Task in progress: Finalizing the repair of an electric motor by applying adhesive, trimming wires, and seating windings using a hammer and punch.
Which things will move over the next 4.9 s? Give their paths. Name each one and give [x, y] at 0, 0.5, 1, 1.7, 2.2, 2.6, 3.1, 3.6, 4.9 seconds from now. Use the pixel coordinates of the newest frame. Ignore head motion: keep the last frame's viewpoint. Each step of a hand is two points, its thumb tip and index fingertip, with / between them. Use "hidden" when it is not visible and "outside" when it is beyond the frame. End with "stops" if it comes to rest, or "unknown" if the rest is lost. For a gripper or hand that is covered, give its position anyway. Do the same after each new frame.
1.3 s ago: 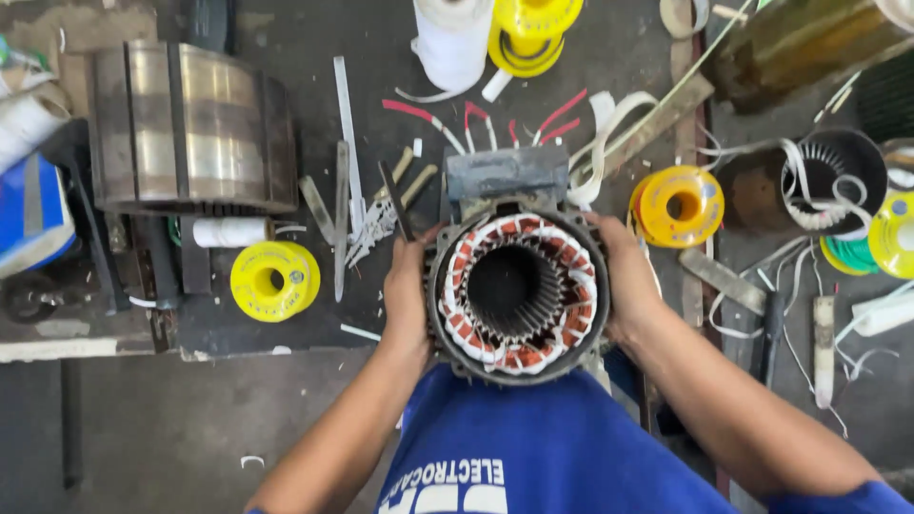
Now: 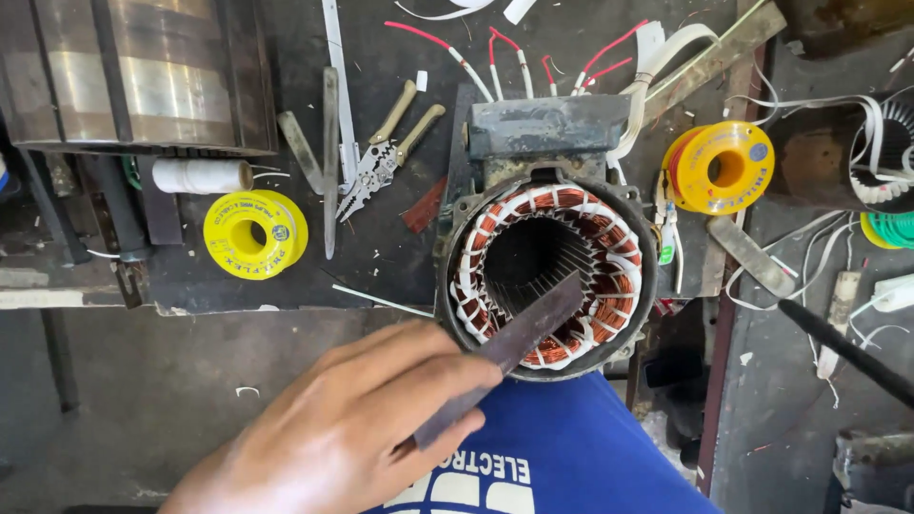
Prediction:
flat dark punch strip: [503, 357] [491, 383] [509, 371] [519, 383] [511, 374] [515, 354] [517, 364] [528, 331] [534, 360]
hammer with black handle and pale head: hidden hidden [743, 294] [691, 253] [672, 254] [649, 246] [639, 253] [656, 262] [683, 274]
left hand: [484, 414]/[495, 376] [548, 436]/[500, 369] [553, 404]/[502, 414] [554, 396]/[533, 394] [569, 381]/[504, 386] [569, 354]/[524, 348] [570, 360]/[528, 360] [580, 336]/[538, 327] [591, 365]/[539, 370]

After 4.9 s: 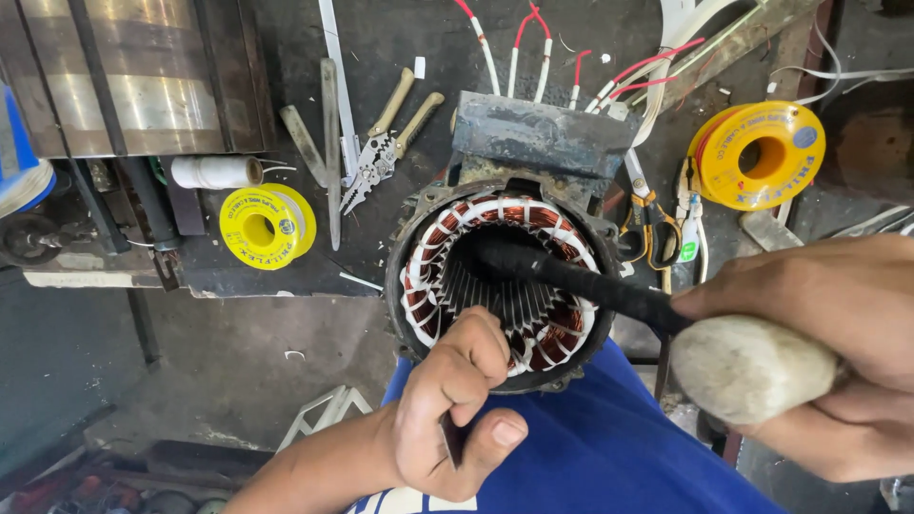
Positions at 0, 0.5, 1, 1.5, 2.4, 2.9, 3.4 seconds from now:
flat dark punch strip: [457, 407] [483, 393] [486, 381] [472, 367] [511, 361] [330, 345] [163, 331]
hammer with black handle and pale head: [654, 308] [678, 309] [661, 299] [634, 297] [583, 302] [588, 295] [893, 209]
left hand: [511, 420]/[467, 415] [527, 457]/[491, 388] [512, 415]/[494, 407] [488, 390]/[482, 383] [540, 382]/[524, 376] [539, 372]/[520, 372] [135, 376]/[102, 381]
right hand: [701, 400]/[675, 301] [743, 408]/[712, 299] [714, 388]/[688, 287] [670, 375]/[654, 288] [640, 349]/[636, 317] [652, 349]/[635, 312] [897, 297]/outside

